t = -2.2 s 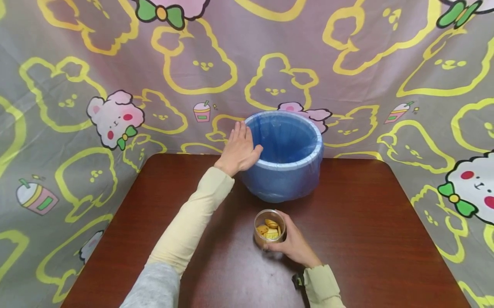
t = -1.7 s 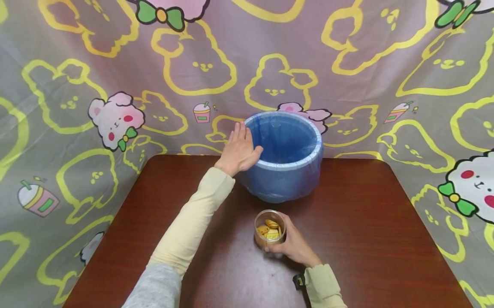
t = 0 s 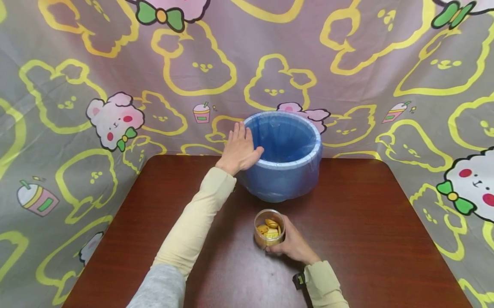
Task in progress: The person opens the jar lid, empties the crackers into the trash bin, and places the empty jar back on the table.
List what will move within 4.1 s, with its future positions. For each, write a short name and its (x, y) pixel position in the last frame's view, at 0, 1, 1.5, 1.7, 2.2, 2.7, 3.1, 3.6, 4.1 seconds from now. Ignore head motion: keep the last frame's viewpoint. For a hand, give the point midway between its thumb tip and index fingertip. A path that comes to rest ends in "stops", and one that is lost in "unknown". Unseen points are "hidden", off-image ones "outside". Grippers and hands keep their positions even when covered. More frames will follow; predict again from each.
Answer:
clear plastic jar of crackers: (269, 229) (270, 224) (273, 221) (275, 218) (280, 216) (285, 214) (289, 212) (297, 207) (304, 204)
right hand: (269, 232) (269, 227) (273, 222) (275, 220) (281, 217) (284, 217) (288, 214) (296, 210) (303, 207)

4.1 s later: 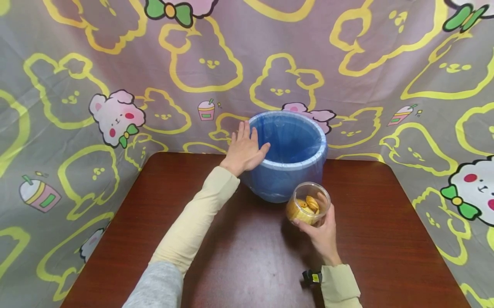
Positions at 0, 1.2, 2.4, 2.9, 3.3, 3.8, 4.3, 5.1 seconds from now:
clear plastic jar of crackers: (308, 205) (334, 191) (350, 175) (350, 168) (352, 162) (356, 154) (355, 147) (346, 139)
right hand: (307, 208) (331, 194) (347, 177) (347, 171) (348, 166) (353, 158) (352, 152) (346, 141)

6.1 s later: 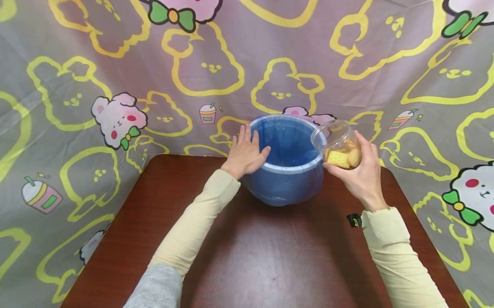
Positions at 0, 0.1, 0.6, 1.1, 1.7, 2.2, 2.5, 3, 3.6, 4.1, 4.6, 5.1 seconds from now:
clear plastic jar of crackers: (338, 145) (338, 145) (336, 146) (334, 144) (332, 145) (331, 145) (329, 146) (329, 146) (328, 146) (325, 146) stops
right hand: (340, 148) (340, 148) (340, 149) (339, 151) (336, 148) (336, 148) (334, 148) (332, 150) (333, 148) (329, 150) stops

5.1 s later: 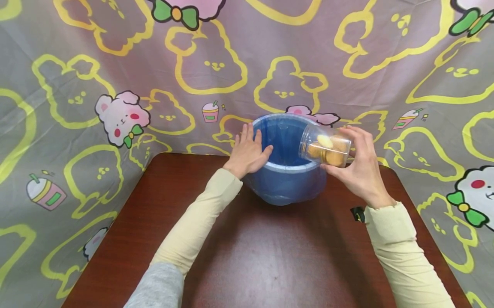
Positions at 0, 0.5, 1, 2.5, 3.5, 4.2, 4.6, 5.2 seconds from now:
right hand: (332, 149) (331, 148) (331, 148) (325, 153) (327, 146) (331, 138) (334, 135) (341, 136)

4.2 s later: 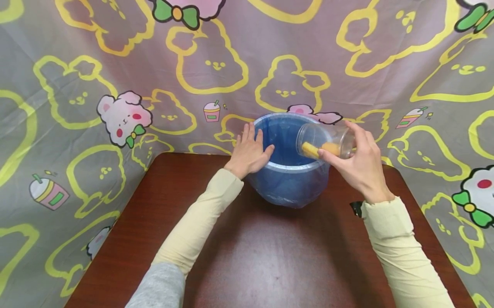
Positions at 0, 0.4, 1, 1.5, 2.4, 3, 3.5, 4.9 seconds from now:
right hand: (334, 137) (336, 134) (343, 135) (344, 133) (336, 133) (335, 135) (332, 136) (326, 142)

